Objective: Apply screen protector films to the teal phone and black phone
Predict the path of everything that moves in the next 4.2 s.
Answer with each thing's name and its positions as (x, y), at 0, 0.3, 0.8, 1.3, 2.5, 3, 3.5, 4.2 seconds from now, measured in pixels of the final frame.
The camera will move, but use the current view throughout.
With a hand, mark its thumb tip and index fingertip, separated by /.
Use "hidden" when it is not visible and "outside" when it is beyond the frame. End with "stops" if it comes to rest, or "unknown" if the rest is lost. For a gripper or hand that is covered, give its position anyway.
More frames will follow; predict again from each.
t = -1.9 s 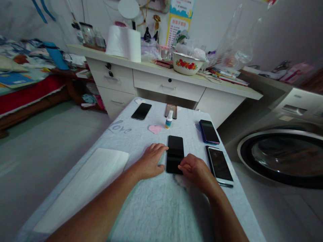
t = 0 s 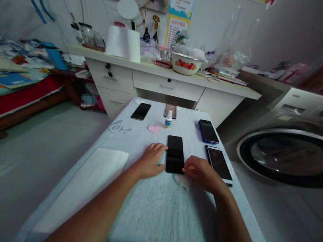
small orange cleaning cloth: (184, 170) (182, 174) (182, 170) (184, 159) (180, 167) (183, 159) (175, 167) (178, 163)
right hand: (185, 170)/(186, 171) (183, 176)/(185, 178) (183, 170)/(184, 171) (185, 159)/(185, 161) (181, 168)/(182, 169) (184, 158)/(183, 159) (177, 169)/(175, 171) (180, 164)/(179, 165)

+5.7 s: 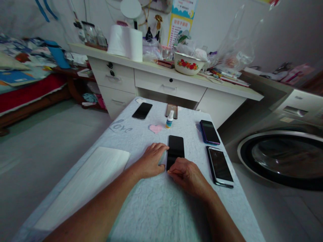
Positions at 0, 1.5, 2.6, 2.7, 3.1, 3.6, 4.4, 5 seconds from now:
small orange cleaning cloth: (169, 173) (175, 159) (168, 166) (169, 163) (176, 157) (183, 154) (181, 154) (171, 158)
right hand: (172, 173)/(171, 177) (178, 161)/(174, 163) (173, 167)/(168, 169) (173, 165)/(169, 167) (178, 157)/(177, 159) (186, 154)/(184, 155) (184, 154)/(182, 157) (173, 159)/(171, 163)

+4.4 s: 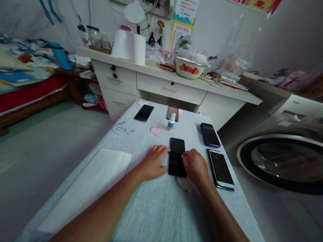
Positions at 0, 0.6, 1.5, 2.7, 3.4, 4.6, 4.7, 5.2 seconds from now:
small orange cleaning cloth: (183, 156) (172, 160) (173, 158) (184, 154) (175, 155) (175, 156) (173, 157) (176, 156)
right hand: (185, 156)/(183, 159) (175, 162)/(172, 165) (176, 158)/(174, 161) (187, 154)/(185, 156) (177, 156)/(175, 158) (177, 157)/(175, 159) (176, 158)/(174, 160) (179, 157)/(177, 158)

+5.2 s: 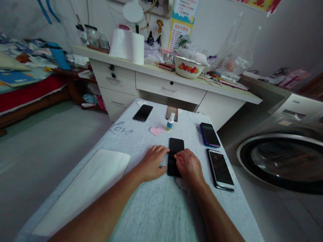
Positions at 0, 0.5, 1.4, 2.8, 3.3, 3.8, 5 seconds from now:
small orange cleaning cloth: (175, 156) (178, 155) (182, 154) (172, 157) (169, 160) (173, 156) (180, 153)
right hand: (178, 157)/(176, 159) (180, 156)/(178, 158) (185, 155)/(182, 156) (174, 158)/(172, 160) (171, 161)/(169, 162) (174, 156)/(173, 158) (182, 153)/(180, 155)

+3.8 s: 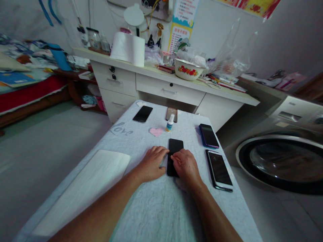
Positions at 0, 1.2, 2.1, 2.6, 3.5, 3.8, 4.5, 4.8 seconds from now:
small orange cleaning cloth: (172, 157) (179, 154) (175, 157) (175, 155) (172, 160) (174, 166) (174, 169) (173, 169)
left hand: (162, 168)/(170, 153) (162, 168)/(170, 153) (162, 168)/(171, 153) (162, 167)/(171, 153) (171, 158)/(170, 161) (172, 161)/(169, 163) (168, 162)/(170, 163) (171, 163)/(170, 162)
right hand: (174, 157)/(172, 159) (181, 154)/(180, 156) (177, 158)/(175, 159) (179, 159)/(176, 156) (174, 162)/(172, 158) (175, 162)/(174, 159) (179, 163)/(175, 166) (176, 164)/(173, 168)

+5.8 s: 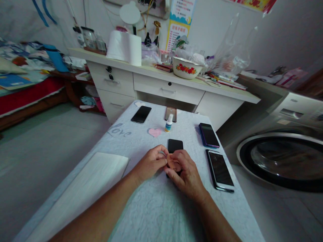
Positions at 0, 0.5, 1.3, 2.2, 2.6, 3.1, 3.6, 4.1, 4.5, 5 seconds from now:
small orange cleaning cloth: (174, 163) (170, 158) (167, 157) (177, 156) (179, 158) (180, 158) (180, 159) (180, 159) (179, 155) (179, 156)
right hand: (168, 169)/(168, 160) (174, 162)/(171, 162) (168, 167)/(166, 155) (181, 156)/(177, 156) (182, 157)/(181, 160) (182, 156)/(181, 161) (184, 157)/(181, 160) (182, 161)/(180, 161) (182, 155)/(178, 156) (182, 156)/(178, 157)

